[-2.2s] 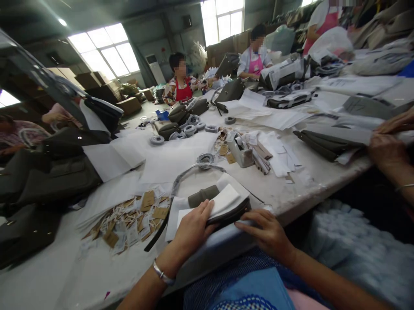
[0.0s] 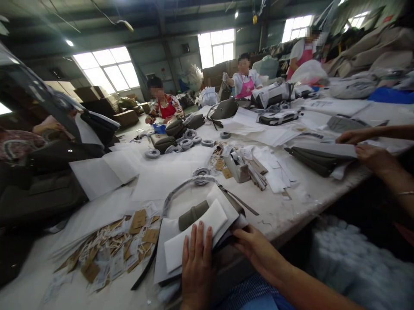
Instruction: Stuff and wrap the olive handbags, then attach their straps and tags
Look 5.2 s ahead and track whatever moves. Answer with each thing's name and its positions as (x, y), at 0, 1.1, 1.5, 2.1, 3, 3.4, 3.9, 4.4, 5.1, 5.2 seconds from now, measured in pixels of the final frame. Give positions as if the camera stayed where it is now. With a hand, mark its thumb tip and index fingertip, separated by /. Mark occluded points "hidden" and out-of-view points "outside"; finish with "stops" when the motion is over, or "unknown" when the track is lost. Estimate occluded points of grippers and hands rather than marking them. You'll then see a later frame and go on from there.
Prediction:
olive handbag with white wrapping: (196, 226) (196, 221) (196, 223) (193, 224) (190, 222) (198, 222) (207, 222) (212, 222) (208, 222) (204, 220)
white rectangular foam pad: (197, 234) (190, 229) (190, 231) (188, 233) (188, 229) (201, 226) (210, 229) (218, 231) (212, 228) (207, 226)
translucent white wrapping strip: hidden (276, 178) (277, 182) (266, 261) hidden hidden hidden hidden (218, 183) (215, 181)
left hand: (214, 248)/(209, 229) (199, 241)/(199, 224) (198, 242)/(197, 225) (198, 242)/(196, 225) (196, 243)/(196, 226) (205, 241)/(215, 223) (214, 246)/(224, 232) (226, 247)/(232, 234) (222, 245)/(229, 230) (217, 243)/(224, 227)
right hand: (231, 228)/(228, 220) (274, 175)/(272, 178) (277, 182)/(275, 181) (276, 198)/(276, 188) unknown

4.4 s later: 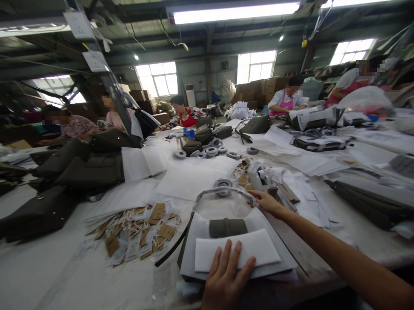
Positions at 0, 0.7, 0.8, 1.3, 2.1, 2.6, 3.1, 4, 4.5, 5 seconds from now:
olive handbag with white wrapping: (231, 239) (226, 236) (222, 233) (218, 224) (217, 219) stops
white rectangular foam pad: (237, 251) (231, 245) (225, 241) (220, 230) (217, 226) stops
translucent white wrapping strip: hidden (240, 198) (237, 196) (252, 213) (240, 218) stops
left hand: (244, 272)/(254, 260) (239, 268)/(249, 253) (234, 263)/(244, 249) (223, 246)/(236, 235) (221, 238)/(233, 224) (220, 243)/(233, 225) (254, 254)/(246, 227) (244, 241)/(245, 228) stops
right hand: (247, 198)/(244, 194) (231, 201)/(239, 203) (232, 200)/(238, 201) (248, 216)/(241, 215) (257, 245)/(243, 232) (256, 240)/(243, 233) (254, 245)/(244, 236) (233, 209)/(231, 208) (291, 254)/(272, 244) (277, 257)/(264, 249)

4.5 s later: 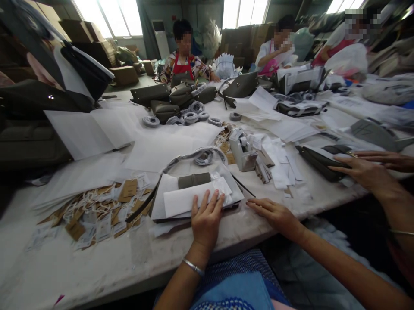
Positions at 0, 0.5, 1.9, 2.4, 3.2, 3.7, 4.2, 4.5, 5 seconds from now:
translucent white wrapping strip: (221, 189) (221, 188) (232, 230) (239, 237) (225, 198) (223, 196) (222, 192) stops
right hand: (263, 212)/(248, 206) (251, 216)/(240, 211) (249, 243)/(241, 249) (255, 247)/(246, 253) (221, 188)/(221, 188) (219, 187)/(220, 186) unknown

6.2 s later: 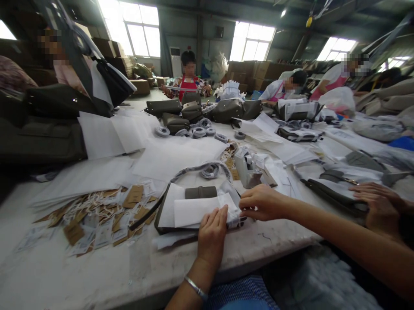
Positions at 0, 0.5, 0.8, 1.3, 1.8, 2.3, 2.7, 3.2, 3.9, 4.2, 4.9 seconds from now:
olive handbag with white wrapping: (201, 202) (201, 203) (201, 202) (202, 202) (202, 202) (203, 202) (201, 203) (203, 198) (207, 198) stops
white rectangular foam pad: (203, 210) (203, 211) (202, 211) (203, 210) (206, 210) (205, 210) (202, 210) (209, 200) stops
translucent white wrapping strip: (229, 207) (231, 214) (232, 212) (231, 209) (229, 206) (230, 210) (230, 210) (232, 195) (227, 186) (228, 186) (231, 189)
piece of clear tape: (238, 207) (223, 207) (223, 207) (224, 205) hidden hidden hidden hidden hidden hidden hidden
left hand: (221, 222)/(227, 207) (225, 221)/(229, 211) (226, 222)/(229, 214) (225, 221)/(229, 215) (226, 221)/(229, 214) (224, 221)/(229, 214) (225, 225)/(230, 214) (194, 224)/(203, 209) (190, 226)/(197, 212) (195, 231)/(200, 216) (192, 228)/(200, 215)
right hand: (242, 214)/(246, 215) (230, 207)/(230, 208) (228, 207)/(227, 205) (224, 205)/(222, 199) (214, 176)/(212, 177) (217, 197)/(214, 191) (226, 211)/(218, 198) (243, 211)/(235, 205) (214, 231)/(209, 209) (214, 226)/(209, 213) (282, 199)/(280, 196)

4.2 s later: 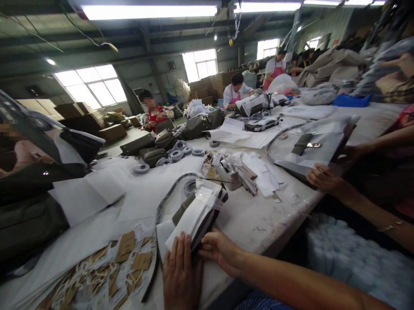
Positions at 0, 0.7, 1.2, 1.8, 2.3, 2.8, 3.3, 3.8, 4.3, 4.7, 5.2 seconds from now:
olive handbag with white wrapping: (191, 217) (194, 217) (193, 217) (191, 218) (175, 213) (181, 211) (203, 222) (199, 230) (200, 226) (201, 219) (202, 222)
white rectangular foam pad: (191, 220) (194, 220) (193, 221) (191, 221) (165, 216) (177, 212) (210, 222) (206, 236) (206, 232) (212, 216) (209, 222)
translucent white wrapping strip: (208, 197) (212, 199) (212, 200) (209, 199) (182, 193) (190, 193) (228, 210) (226, 213) (224, 216) (221, 208) (222, 210)
translucent white wrapping strip: hidden (265, 181) (268, 190) (264, 240) (255, 265) (213, 257) (189, 228) (174, 209) (160, 209) (187, 248) (202, 251)
left hand: (192, 256)/(188, 238) (188, 255)/(189, 238) (188, 255)/(189, 238) (187, 255)/(185, 239) (170, 255)/(154, 243) (173, 256)/(163, 241) (205, 262)/(208, 245) (205, 268)/(210, 250) (204, 267)/(209, 249) (205, 266)/(206, 250) (202, 269)/(200, 255)
right hand: (203, 243)/(198, 231) (263, 187)/(261, 186) (266, 196)/(265, 200) (270, 186)/(269, 179) (198, 213)/(197, 216) (189, 228)/(185, 218) (209, 264)/(195, 266) (171, 206)/(174, 205) (154, 200)/(162, 199) (188, 241)/(176, 249) (202, 245)/(190, 252)

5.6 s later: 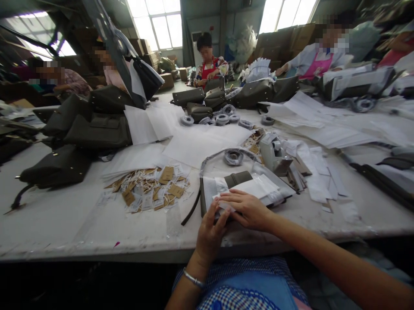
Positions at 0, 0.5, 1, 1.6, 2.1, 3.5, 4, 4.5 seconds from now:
translucent white wrapping strip: (223, 196) (222, 197) (224, 193) (223, 195) (226, 199) (248, 237) (223, 197) (220, 196)
left hand: (226, 221)/(228, 211) (227, 220)/(226, 211) (228, 222)/(230, 213) (227, 222)/(234, 210) (227, 221)/(234, 208) (227, 215)/(234, 203) (228, 215)/(234, 206) (230, 217)/(237, 206)
right hand: (228, 212)/(216, 204) (229, 220)/(217, 212) (236, 219)/(217, 206) (240, 216)/(222, 198) (234, 244)/(225, 240) (273, 265)/(276, 269) (221, 180)/(219, 178) (214, 180)/(210, 182)

